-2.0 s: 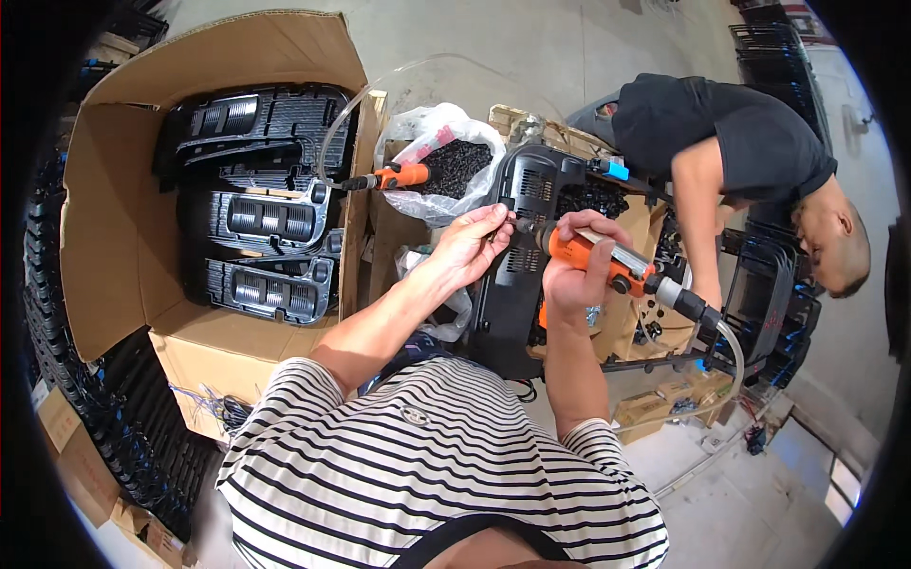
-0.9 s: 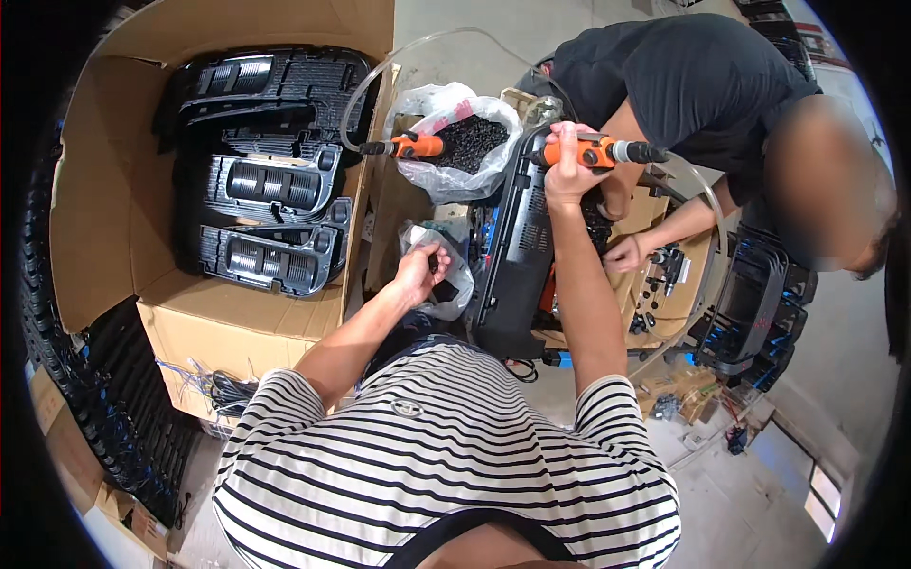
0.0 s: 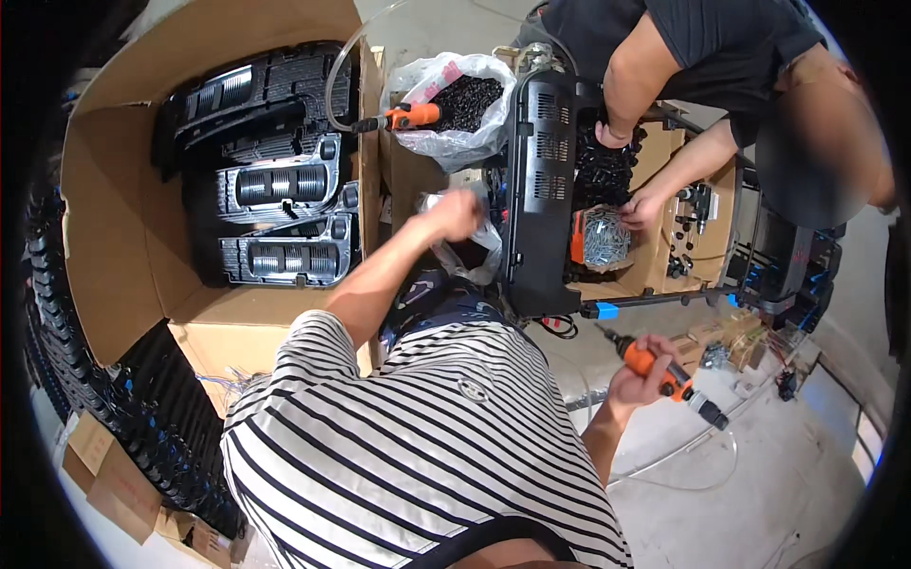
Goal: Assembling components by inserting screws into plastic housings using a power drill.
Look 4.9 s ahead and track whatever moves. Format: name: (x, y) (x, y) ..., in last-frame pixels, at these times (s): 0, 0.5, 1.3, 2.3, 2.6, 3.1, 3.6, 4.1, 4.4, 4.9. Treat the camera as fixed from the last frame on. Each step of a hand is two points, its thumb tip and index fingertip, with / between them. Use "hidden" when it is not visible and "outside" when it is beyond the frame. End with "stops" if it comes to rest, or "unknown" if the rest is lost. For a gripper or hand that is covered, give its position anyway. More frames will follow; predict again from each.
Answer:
orange pneumatic screwdriver: (658, 371) (631, 393) (681, 368) (648, 400) (636, 385) (593, 294) (580, 276) (574, 273) (569, 268) (610, 332)
handful of small black screws: hidden hidden (487, 237) (541, 317) (536, 307) hidden hidden hidden hidden (510, 281)
left hand: (474, 209)/(474, 203) (468, 110)/(470, 107) (480, 211)/(495, 221) (546, 296)/(554, 303) (537, 288)/(545, 292) (478, 262)/(486, 263) (480, 265)/(491, 268) (479, 264)/(487, 273) (485, 265)/(492, 277) (506, 263)/(511, 275)
right hand: (667, 354)/(665, 345) (637, 380)/(638, 375) (683, 358)/(685, 336) (654, 402)/(649, 370) (640, 384)/(635, 355) (576, 276)/(579, 267) (564, 253)/(565, 248) (552, 254)/(559, 245) (541, 248)/(546, 240) (606, 320)/(596, 302)

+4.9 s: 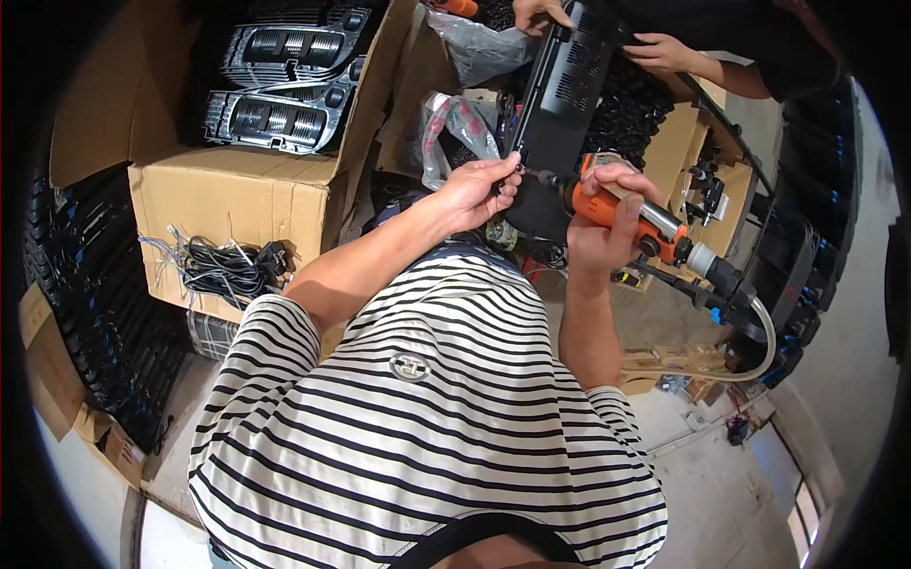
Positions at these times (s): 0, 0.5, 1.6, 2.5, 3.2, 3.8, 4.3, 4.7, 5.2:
orange pneumatic screwdriver: (635, 220) (643, 233) (598, 195) (612, 225) (639, 211) (653, 123) (649, 55) (638, 46) (652, 133)
handful of small black screws: (512, 175) (522, 180) hidden (468, 193) (521, 152) hidden hidden hidden hidden
left hand: (515, 154)/(516, 168) (528, 160)/(527, 175) (468, 169)/(480, 171) (478, 157)/(487, 175) (527, 118)/(531, 149) (529, 74)/(542, 101) (472, 86)/(486, 96) (484, 85)/(494, 100) (486, 113)/(489, 122)
right hand: (634, 200)/(624, 179) (650, 219)/(638, 196) (579, 167)/(585, 159) (600, 197)/(596, 182) (643, 191)/(633, 167) (650, 91)/(644, 85) (643, 29)/(641, 30) (622, 15)/(623, 16) (646, 104)/(643, 98)

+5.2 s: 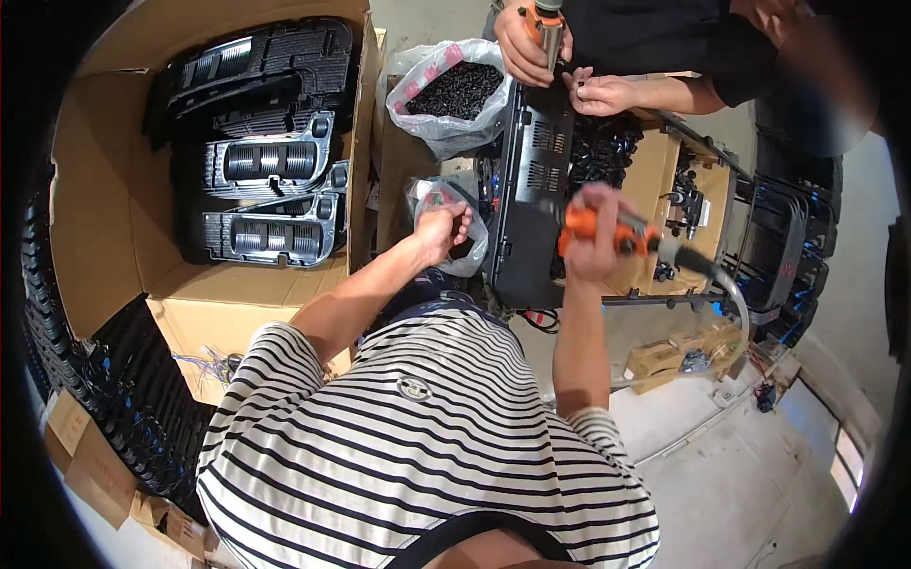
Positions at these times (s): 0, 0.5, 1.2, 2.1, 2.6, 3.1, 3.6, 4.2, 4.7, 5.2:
orange pneumatic screwdriver: (615, 232) (614, 388) (591, 339) hidden hidden hidden hidden hidden hidden hidden
black metal frame with blue clips: hidden hidden hidden (723, 313) (736, 312) (734, 336) (718, 361) (686, 378) (636, 417) (577, 326)
left hand: (465, 203)/(470, 212) (465, 102)/(470, 115) (414, 226)/(411, 218) (600, 323)/(597, 318) (749, 325)/(763, 321) (743, 353)/(743, 349) (716, 375)/(719, 372) (711, 439)/(715, 434) (628, 442)/(626, 443) (478, 244)/(465, 248)
right hand: (608, 203)/(605, 196) (622, 367)/(624, 366) (586, 332)/(592, 332) (597, 358)/(598, 351) (687, 386)/(683, 379) (741, 458)/(753, 450) (724, 483)/(736, 479) (641, 368)/(642, 363) (646, 358)/(643, 358) (631, 308)/(632, 303)

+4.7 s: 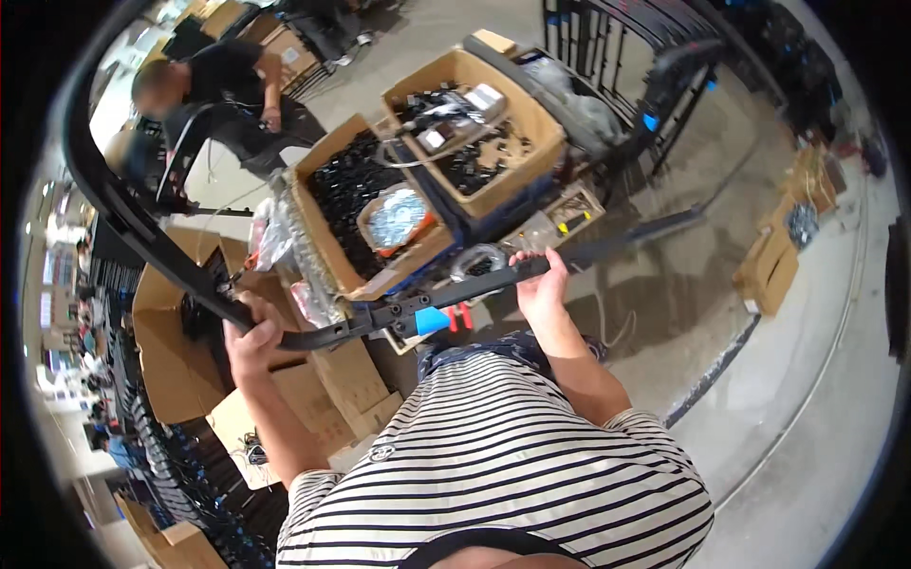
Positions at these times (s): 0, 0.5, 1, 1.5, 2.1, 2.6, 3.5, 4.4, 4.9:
black metal frame with blue clips: (420, 310) (387, 286) (401, 252) (386, 256) stops
black power cord: hidden hidden hidden hidden (262, 449) (265, 449) (216, 385) (408, 405) (484, 366)
left hand: (276, 318)/(260, 316) (268, 287)/(277, 295) (312, 263)/(321, 275) (248, 371)/(244, 373) (261, 435)/(261, 439) (260, 434)/(260, 435) (215, 378)/(233, 378) (393, 416)/(403, 427) (435, 423)/(427, 429)
right hand: (545, 249)/(537, 253) (449, 227)/(451, 223) (408, 276)/(405, 276) (398, 311)/(399, 304) (358, 337)/(356, 326) (351, 343)/(348, 333) (186, 372)/(196, 373) (428, 320)/(422, 346) (613, 253)/(602, 269)

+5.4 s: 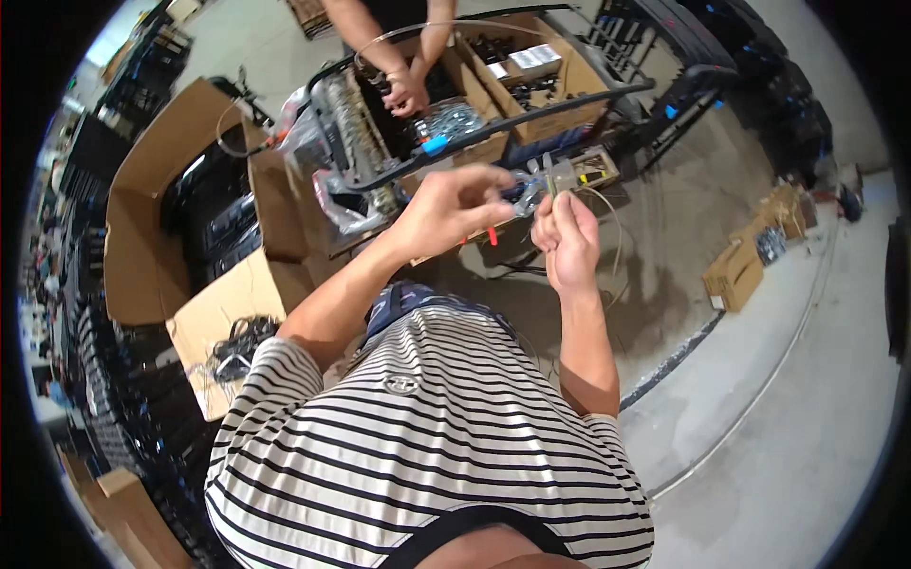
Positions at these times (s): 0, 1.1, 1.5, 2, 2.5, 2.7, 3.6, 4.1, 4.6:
black power cord: (545, 235) (470, 246) (449, 246) (400, 236) (401, 236) (392, 239) (404, 229) (394, 207) (402, 202)
left hand: (509, 217)/(509, 196) (475, 227)/(475, 227) (424, 209)/(425, 216) (375, 190)/(373, 183) (383, 194)/(382, 184) (382, 194)/(384, 181) (386, 180)/(387, 181) (362, 154)/(362, 154) (362, 129)/(363, 131)
right hand: (569, 193)/(552, 212) (478, 233)/(465, 236) (427, 217)/(428, 227) (394, 199)/(393, 213) (393, 196)/(391, 205) (389, 196)/(386, 204) (407, 235)/(415, 238) (401, 228)/(409, 234) (421, 239)/(420, 236)

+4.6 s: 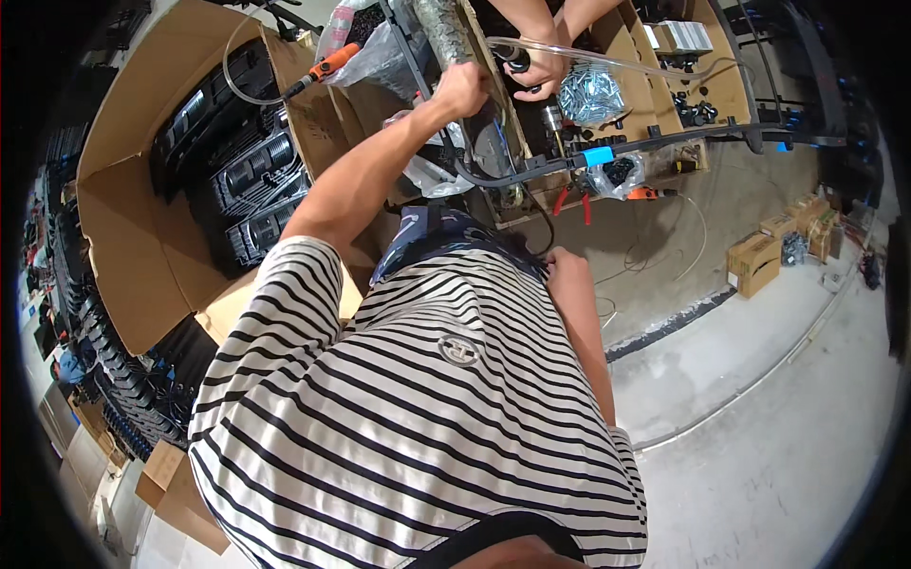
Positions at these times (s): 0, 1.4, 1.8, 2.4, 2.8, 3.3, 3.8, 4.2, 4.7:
black power cord: (538, 211) (512, 226) (507, 228) (505, 232) (501, 230) (522, 242) (524, 241) (530, 229) (529, 244)
left hand: (479, 73)/(477, 73) (506, 191)/(514, 198) (503, 193)/(509, 198) (504, 194)/(510, 198) (508, 196)/(514, 200) (527, 224)/(532, 228) (529, 227)/(535, 234) (532, 220)/(537, 218) (534, 210)/(540, 209)
right hand: (556, 265)/(552, 256) (615, 195)/(611, 195) (596, 168)/(596, 170) (598, 171)/(600, 168) (608, 172)/(612, 168) (556, 220)/(557, 212) (542, 229)/(541, 221) stops

